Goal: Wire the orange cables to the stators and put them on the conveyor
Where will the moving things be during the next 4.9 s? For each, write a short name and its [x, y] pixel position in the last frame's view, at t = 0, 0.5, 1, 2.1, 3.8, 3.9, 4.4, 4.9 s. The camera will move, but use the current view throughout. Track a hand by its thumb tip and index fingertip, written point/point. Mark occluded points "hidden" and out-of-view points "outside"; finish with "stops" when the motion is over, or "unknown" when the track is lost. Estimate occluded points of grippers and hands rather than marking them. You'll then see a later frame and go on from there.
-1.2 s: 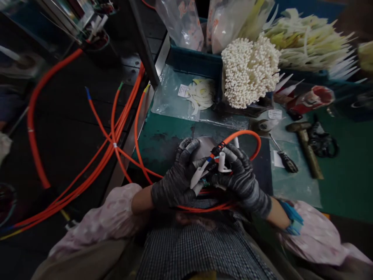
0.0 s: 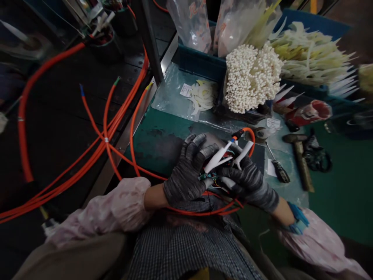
stator with orange cables: [214, 163] [212, 158] [184, 141] stops
white cable tie: hidden hidden hidden hidden hidden [198, 171] [195, 166] [192, 161]
left hand: [215, 175]/[219, 149] [210, 172]/[211, 141] [184, 152]/[185, 115] [184, 157]/[188, 156] [190, 160]/[189, 158] stops
right hand: [223, 175]/[217, 171] [219, 168]/[210, 157] [190, 144]/[183, 140] [191, 155]/[195, 157] unknown

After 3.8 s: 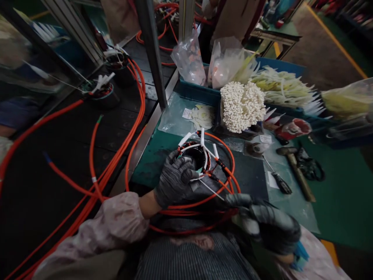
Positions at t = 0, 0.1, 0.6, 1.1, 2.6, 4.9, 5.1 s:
stator with orange cables: [195, 161] [195, 161] [193, 161] [194, 161] [193, 160] [197, 179] [198, 178]
white cable tie: hidden [209, 189] [205, 183] [202, 178] hidden [224, 192] [220, 189]
left hand: [198, 178]/[197, 176] [198, 177]/[197, 176] [198, 177]/[197, 178] [198, 177]/[197, 178] [184, 175]/[190, 175] [192, 209]/[199, 173] [194, 203]/[192, 167]

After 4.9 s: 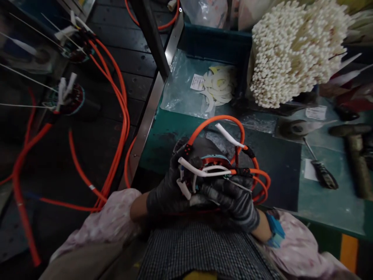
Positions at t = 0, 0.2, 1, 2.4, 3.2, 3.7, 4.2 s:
stator with orange cables: [207, 167] [207, 166] [195, 155] [197, 150] stops
white cable tie: [239, 185] [234, 182] [235, 143] [240, 127] [222, 127] stops
white cable tie: hidden hidden hidden [227, 131] [252, 160] [211, 178] [202, 191]
left hand: [201, 195]/[209, 163] [203, 192]/[200, 156] [197, 163]/[204, 146] [192, 163]/[191, 164] [198, 166]/[192, 161] [198, 166]/[193, 159] [199, 169]/[193, 162]
right hand: [207, 198]/[198, 188] [209, 193]/[198, 190] [192, 167]/[194, 162] [261, 100]/[270, 86] unknown

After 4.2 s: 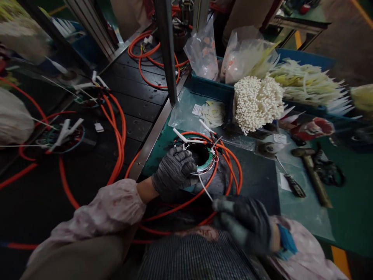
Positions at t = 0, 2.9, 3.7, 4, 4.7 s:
stator with orange cables: [199, 158] [196, 159] [206, 170] [212, 177] [226, 163]
white cable tie: [217, 142] [214, 151] [232, 178] [244, 196] hidden
white cable tie: [205, 188] [198, 186] [211, 202] [219, 213] [235, 201]
gray and red cutter: hidden [218, 189] [221, 204] [234, 201] [249, 182]
left hand: [200, 174]/[195, 169] [192, 150]/[191, 147] unknown
right hand: [218, 208]/[209, 202] [215, 192]/[216, 182] [216, 206]/[212, 196] [225, 203]/[224, 190] [244, 179]/[243, 174]

